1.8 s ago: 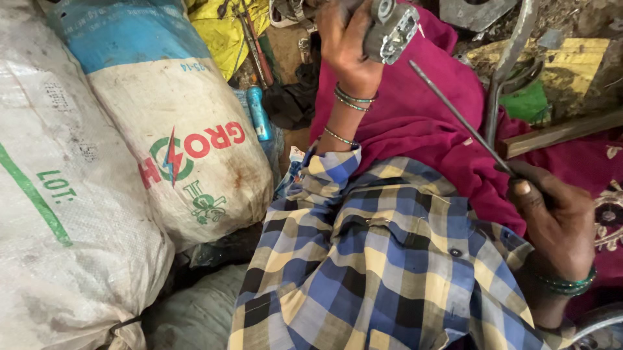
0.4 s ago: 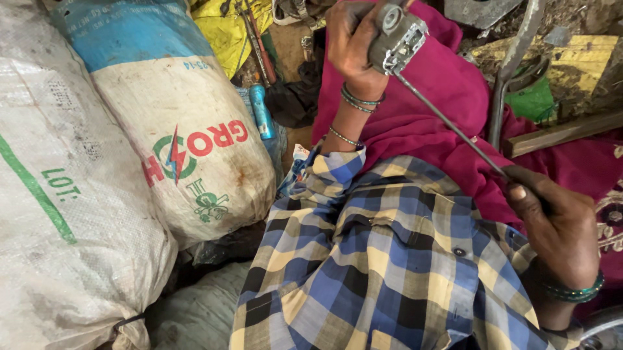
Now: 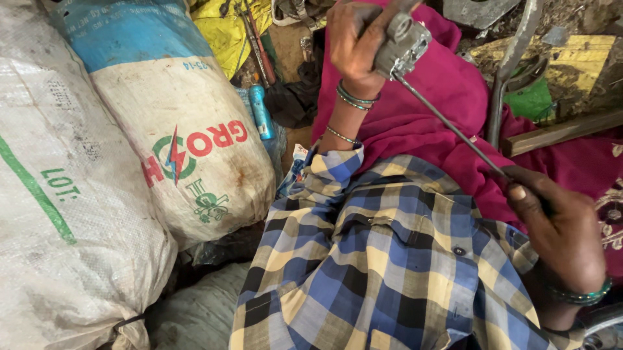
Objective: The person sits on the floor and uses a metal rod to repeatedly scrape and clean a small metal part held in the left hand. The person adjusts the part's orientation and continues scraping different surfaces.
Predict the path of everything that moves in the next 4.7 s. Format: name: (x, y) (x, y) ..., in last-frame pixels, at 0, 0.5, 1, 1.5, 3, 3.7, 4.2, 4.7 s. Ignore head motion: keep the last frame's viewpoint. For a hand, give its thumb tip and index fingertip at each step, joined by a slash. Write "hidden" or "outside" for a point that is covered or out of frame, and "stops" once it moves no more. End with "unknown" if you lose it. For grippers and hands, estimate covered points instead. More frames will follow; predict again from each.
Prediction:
small gray metal part with mounting ears: (402, 46) (404, 39) (415, 47) (419, 79) (427, 33) (423, 45) (413, 48) (412, 72)
long metal rod with black handle: (471, 145) (497, 133) (498, 134) (504, 150) (473, 131) (478, 137) (483, 134) (498, 145)
left hand: (413, 35)/(397, 5) (418, 27)/(404, 3) (424, 36)/(417, 14) (426, 76)/(433, 60) (433, 17)/outside (434, 34)/(419, 5) (425, 18)/(410, 14) (430, 60)/(428, 44)
right hand: (514, 190)/(511, 168) (530, 180)/(534, 166) (533, 189)/(546, 171) (535, 186)/(544, 166) (496, 164)/(482, 163) (505, 175)/(492, 172) (503, 174)/(513, 159) (528, 178)/(542, 162)

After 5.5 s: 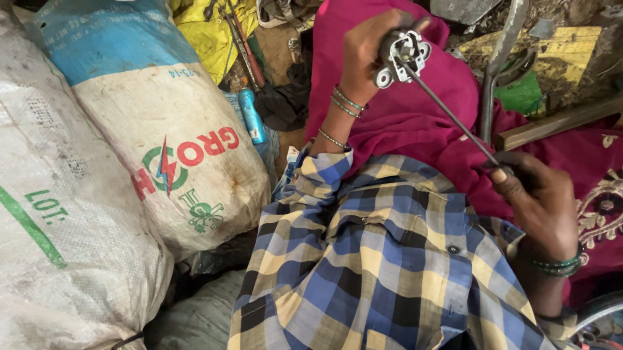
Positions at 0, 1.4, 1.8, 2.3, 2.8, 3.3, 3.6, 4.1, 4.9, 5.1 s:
small gray metal part with mounting ears: (403, 53) (422, 14) outside outside outside outside (440, 1) (432, 3) stops
long metal rod with black handle: (470, 135) (494, 92) outside outside outside outside (563, 67) (507, 62) (505, 69) (500, 74)
left hand: (422, 41)/(407, 21) (416, 25)/(408, 1) outside outside (472, 7)/outside outside outside outside outside outside
right hand: (494, 175)/(492, 162) (518, 138)/(525, 125) outside outside outside (611, 84)/outside (565, 93)/(575, 83) (525, 99)/(537, 87) (521, 98)/(530, 89) (518, 99)/(525, 92)

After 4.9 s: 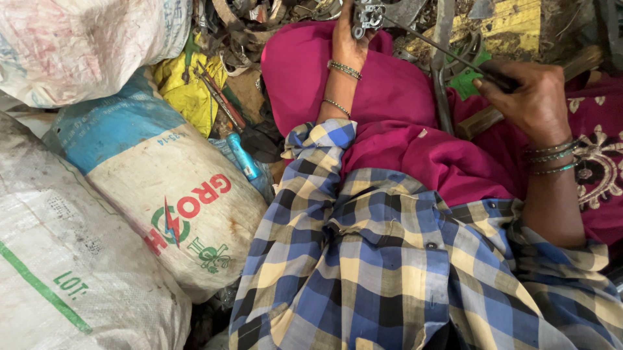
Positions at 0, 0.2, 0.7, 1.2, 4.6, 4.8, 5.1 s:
small gray metal part with mounting ears: (367, 17) (366, 16) (368, 18) (365, 16) (317, 27) (321, 36) (329, 46)
long metal rod with black handle: (456, 57) (454, 62) (453, 63) (452, 64) (388, 92) (387, 95) (411, 98)
left hand: outside outside outside outside outside outside/(300, 11) outside/(325, 19)
right hand: (480, 81)/(487, 69) (479, 82)/(484, 73) (476, 85)/(483, 73) (469, 84)/(476, 71) (401, 124)/(411, 113) (401, 125)/(413, 117) (430, 118)/(443, 113)

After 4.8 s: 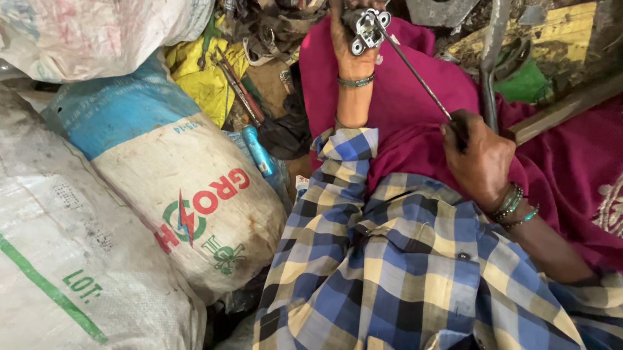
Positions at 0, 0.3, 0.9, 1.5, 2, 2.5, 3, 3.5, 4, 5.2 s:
small gray metal part with mounting ears: (366, 28) (374, 39) (369, 32) (367, 44) (391, 41) (393, 47) (393, 41) (399, 45) stops
long metal rod with black handle: (432, 95) (452, 100) (420, 98) (438, 98) (464, 95) (465, 99) (471, 87) (475, 91) (481, 88) (493, 72)
left hand: outside outside/(374, 11) outside/(338, 8) (325, 3)/(336, 7) outside outside/(394, 12) outside/(397, 4) outside outside/(416, 1) outside/(404, 12)
right hand: (444, 128)/(459, 119) (472, 123)/(486, 118) (437, 130)/(437, 140) (458, 123)/(463, 122) (484, 120)/(497, 121) (493, 120)/(509, 131) (499, 99)/(509, 109) (500, 110)/(507, 108) (508, 105)/(529, 109) (513, 86)/(541, 76)

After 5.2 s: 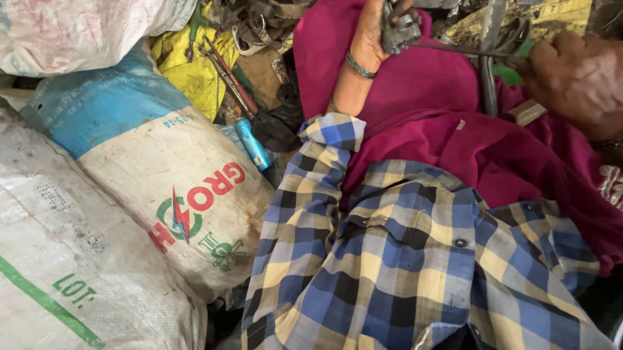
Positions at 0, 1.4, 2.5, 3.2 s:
small gray metal part with mounting ears: (399, 29) (397, 23) (407, 40) (414, 45)
long metal rod with black handle: (492, 54) (507, 60) (500, 63) (512, 55)
left hand: outside outside outside/(408, 10) outside/(414, 12)
right hand: (512, 68)/(540, 57) (547, 73)/(567, 79) (528, 75)/(556, 73) (511, 56)/(538, 47)

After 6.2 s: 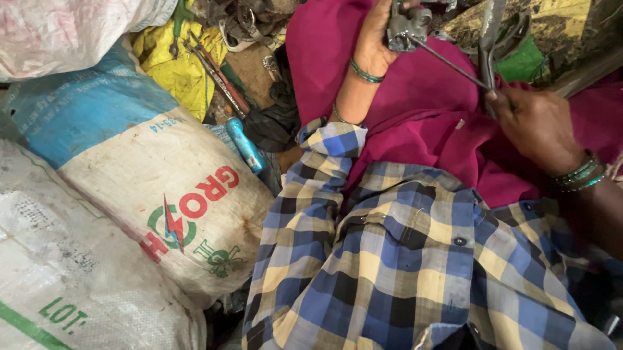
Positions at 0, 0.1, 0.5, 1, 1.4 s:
long metal rod with black handle: (470, 78) (476, 76) (476, 79) (492, 66) (481, 80)
right hand: (493, 97)/(499, 106) (499, 96)/(510, 107) (498, 99)/(516, 107) (515, 84)/(541, 75) (504, 93)/(513, 100)

